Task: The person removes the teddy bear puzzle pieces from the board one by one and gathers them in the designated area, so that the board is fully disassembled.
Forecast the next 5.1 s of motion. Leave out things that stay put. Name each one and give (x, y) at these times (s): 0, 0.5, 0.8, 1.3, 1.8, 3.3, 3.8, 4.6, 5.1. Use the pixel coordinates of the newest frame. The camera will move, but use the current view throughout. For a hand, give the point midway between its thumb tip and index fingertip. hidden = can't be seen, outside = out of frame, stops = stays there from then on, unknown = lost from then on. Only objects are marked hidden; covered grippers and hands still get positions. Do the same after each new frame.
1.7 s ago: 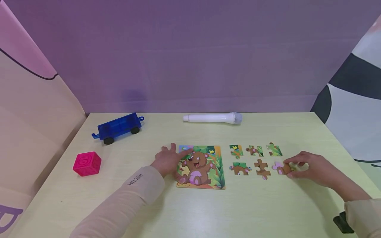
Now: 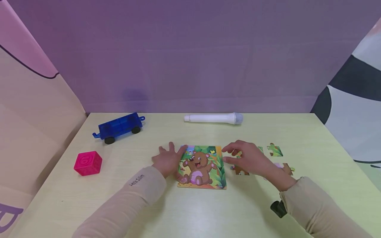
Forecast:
blue and green corner puzzle piece: (189, 152) (189, 152) (189, 152) (189, 152) (189, 152) (194, 158) (213, 164) (242, 180) (245, 187)
right hand: (229, 155) (208, 155) (201, 158) (201, 158) (201, 155) (206, 159) (223, 164) (251, 179) (253, 187)

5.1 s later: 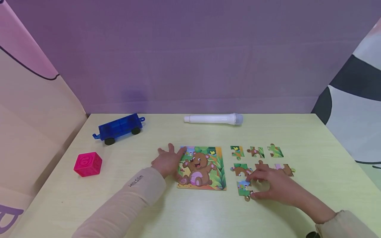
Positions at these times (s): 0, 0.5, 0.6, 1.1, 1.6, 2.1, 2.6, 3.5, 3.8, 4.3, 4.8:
right hand: (253, 188) (249, 178) (246, 174) (225, 164) (206, 163) (203, 165) (199, 165) (201, 163) (199, 161) (199, 160) (202, 153)

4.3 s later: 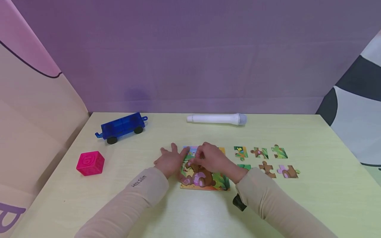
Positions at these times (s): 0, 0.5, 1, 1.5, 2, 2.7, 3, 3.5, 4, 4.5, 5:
brown bear arm and cheek puzzle piece: (190, 164) (196, 160) (198, 159) (200, 159) (204, 161) (220, 163) (231, 166) (257, 175) (274, 189) (275, 194) (277, 195)
right hand: (202, 160) (205, 154) (207, 161) (208, 161) (212, 162) (227, 163) (238, 165) (263, 174) (280, 189) (281, 194) (265, 177)

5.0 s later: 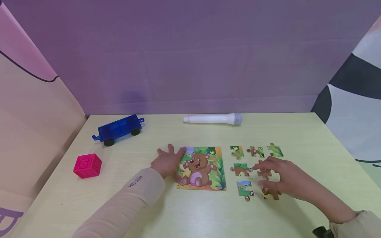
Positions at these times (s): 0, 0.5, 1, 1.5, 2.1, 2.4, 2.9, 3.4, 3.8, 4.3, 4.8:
yellow bear foot corner puzzle piece: (185, 179) (185, 179) (185, 179) (185, 179) (189, 176) (194, 175) (195, 174) (201, 174) (218, 173) (244, 175) (277, 180)
right hand: (261, 176) (229, 168) (204, 174) (198, 178) (201, 176) (205, 172) (205, 173) (211, 174) (226, 173) (253, 176) (284, 182)

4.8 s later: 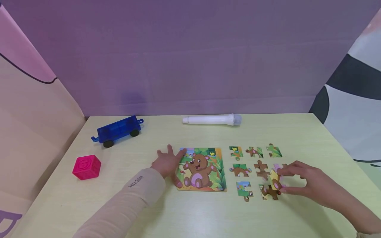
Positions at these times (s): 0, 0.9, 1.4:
yellow bear foot corner puzzle piece: (276, 180) (292, 189) (293, 190)
right hand: (283, 182) (298, 190) (298, 191)

